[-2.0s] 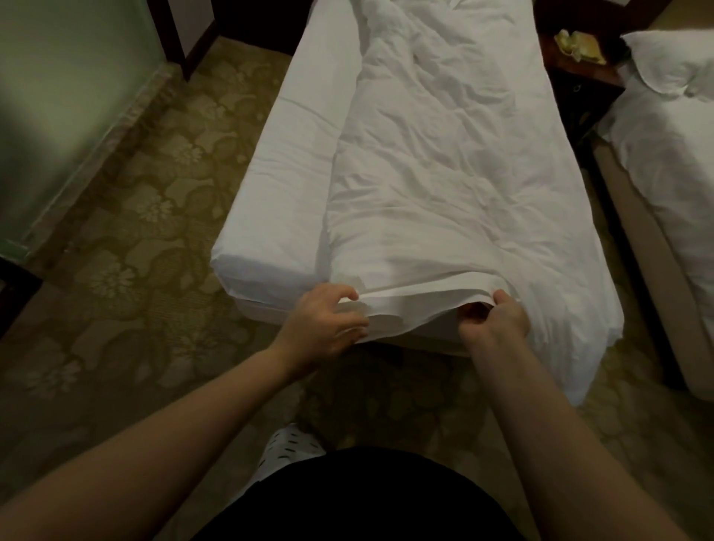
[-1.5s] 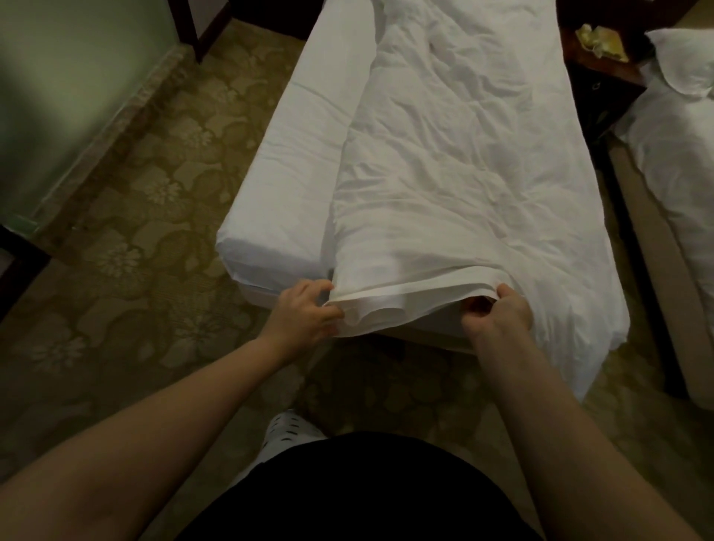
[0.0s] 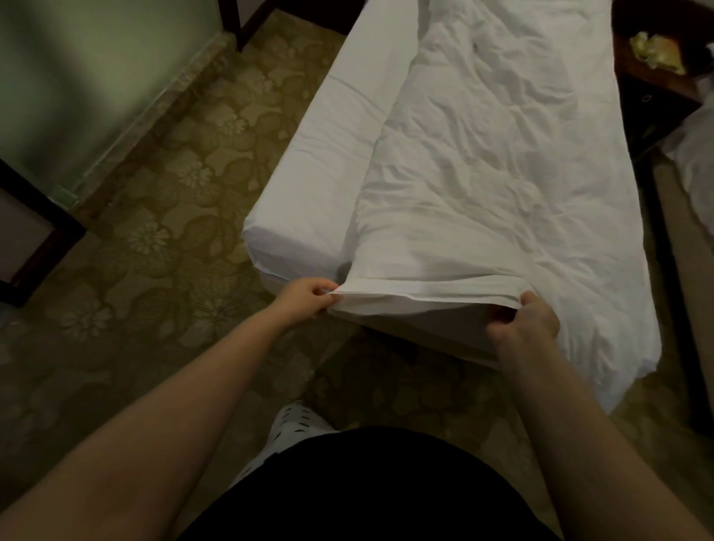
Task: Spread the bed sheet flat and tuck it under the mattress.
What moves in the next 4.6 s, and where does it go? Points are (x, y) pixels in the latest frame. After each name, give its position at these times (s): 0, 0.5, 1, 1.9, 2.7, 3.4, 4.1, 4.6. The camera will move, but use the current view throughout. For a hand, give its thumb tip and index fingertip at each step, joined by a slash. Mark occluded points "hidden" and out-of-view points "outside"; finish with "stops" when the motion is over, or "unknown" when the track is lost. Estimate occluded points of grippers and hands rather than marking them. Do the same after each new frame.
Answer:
white duvet in cover: (485, 151) (484, 150) (482, 145) (493, 165) (488, 189) (495, 183) (497, 174) (490, 181)
left hand: (337, 297)/(342, 294) (340, 304)/(342, 294) (341, 281)/(336, 267) (302, 246)/(307, 246) (299, 284)/(295, 280) (417, 322)/(424, 302) (429, 303)/(442, 296) (388, 268)/(382, 278)
right hand: (512, 284)/(518, 287) (516, 284)/(519, 284) (513, 291)/(514, 288) (470, 307)/(469, 313) (414, 289)/(407, 303) (431, 284)/(410, 296) (437, 280)/(420, 290) (419, 293)/(406, 295)

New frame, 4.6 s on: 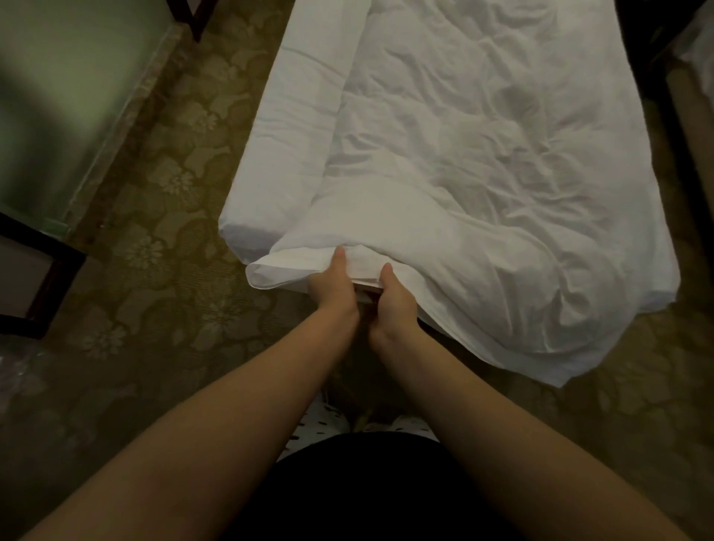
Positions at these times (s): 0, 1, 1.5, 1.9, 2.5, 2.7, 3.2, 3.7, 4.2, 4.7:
white duvet in cover: (469, 128) (466, 121) (480, 96) (465, 146) (457, 136) (457, 136) (457, 136) (457, 136) (457, 136) (456, 168)
left hand: (344, 247)/(339, 259) (261, 200)/(261, 198) (319, 230)/(332, 238) unknown
right hand: (382, 267)/(372, 271) (491, 280)/(481, 268) outside (518, 362)/(508, 370) (572, 392)/(597, 367) (648, 391)/(673, 362) outside outside outside outside/(705, 192)

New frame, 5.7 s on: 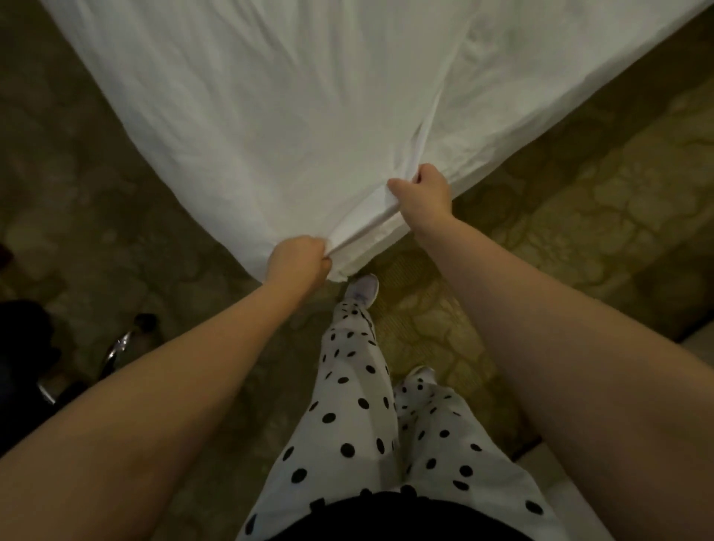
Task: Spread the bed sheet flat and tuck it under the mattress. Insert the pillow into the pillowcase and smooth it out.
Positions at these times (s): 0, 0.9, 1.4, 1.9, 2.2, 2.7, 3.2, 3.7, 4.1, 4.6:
white duvet in cover: (290, 56) outside outside outside outside outside outside outside hidden outside
left hand: (325, 253)/(318, 254) outside unknown
right hand: (392, 181)/(398, 184) outside unknown

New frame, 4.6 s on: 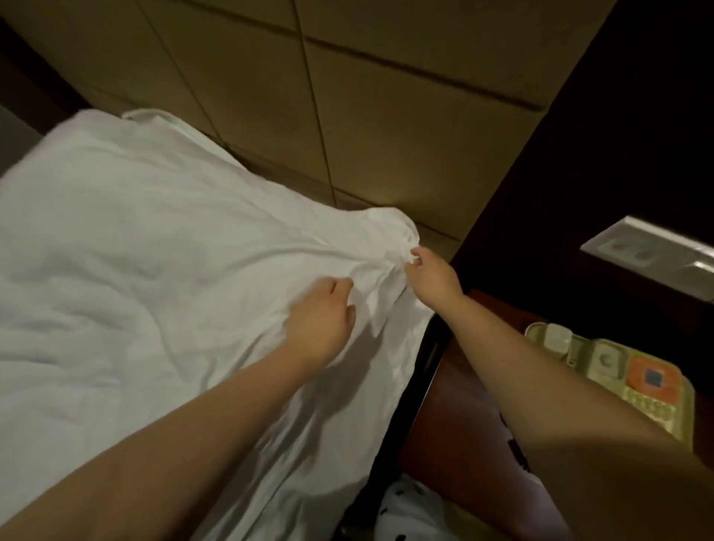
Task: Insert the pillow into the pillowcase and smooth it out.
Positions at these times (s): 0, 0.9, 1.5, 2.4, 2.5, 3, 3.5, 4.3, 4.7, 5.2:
white duvet in cover: (123, 312) (189, 274) (122, 314) (182, 463) (162, 525) outside (156, 538) outside outside outside
left hand: (350, 303)/(347, 284) (402, 281)/(388, 291) (413, 304)/(399, 321) (580, 334)/(570, 332) (570, 321)/(578, 343) (550, 317)/(525, 297) (538, 323)/(522, 325) (206, 419)/(156, 379) (253, 391)/(221, 348) (502, 373)/(489, 320)
right hand: (407, 259)/(411, 247) (419, 304)/(429, 296) (421, 302)/(436, 314) (544, 303)/(540, 314) (536, 312)/(525, 318) (542, 347)/(557, 327) (550, 358)/(559, 326) (303, 330)/(314, 317) (582, 310)/(589, 338) (579, 343)/(584, 360)

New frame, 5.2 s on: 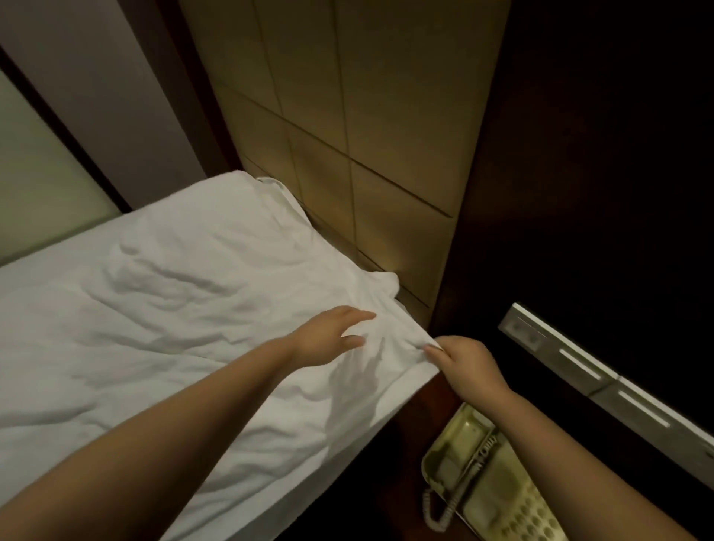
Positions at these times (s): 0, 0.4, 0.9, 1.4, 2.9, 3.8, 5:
white duvet in cover: (134, 357) (187, 305) (270, 267) (235, 253) (168, 220) (164, 251) (186, 226)
left hand: (364, 335)/(374, 312) (411, 345)/(413, 330) (399, 346)/(393, 339) (360, 306)/(351, 312) (293, 262)/(297, 259) (242, 218)/(249, 212) (216, 184)/(227, 176)
right hand: (424, 344)/(431, 364) (439, 364)/(436, 375) (443, 363)/(437, 370) (406, 338)/(416, 329) (315, 280)/(332, 292) (246, 210)/(250, 212) (246, 201)/(246, 202)

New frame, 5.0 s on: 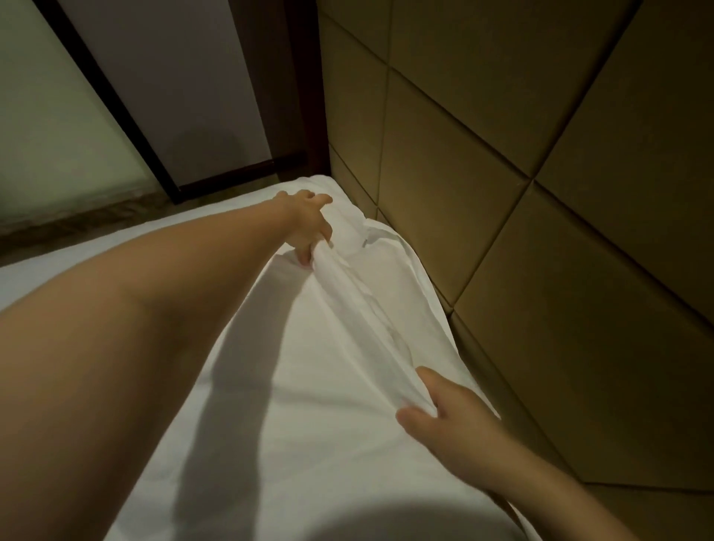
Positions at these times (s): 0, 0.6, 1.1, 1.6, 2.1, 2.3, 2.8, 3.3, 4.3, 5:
white duvet in cover: (234, 402) (172, 402) (146, 395) (193, 370) (167, 381) (206, 361) (256, 417) (265, 469) outside outside
left hand: (309, 264)/(330, 239) (329, 228)/(320, 246) (301, 206)/(291, 199) (313, 116)/(317, 117) (290, 161)/(287, 169) (317, 124)/(319, 130) (362, 260)/(353, 233) (432, 400)/(451, 360) outside outside
right hand: (394, 395)/(388, 381) (361, 384)/(373, 377) (358, 381)/(374, 385) (393, 328)/(404, 337) (405, 348)/(403, 352) (405, 336)/(400, 333) (417, 356)/(429, 337) (451, 395)/(447, 388) outside outside

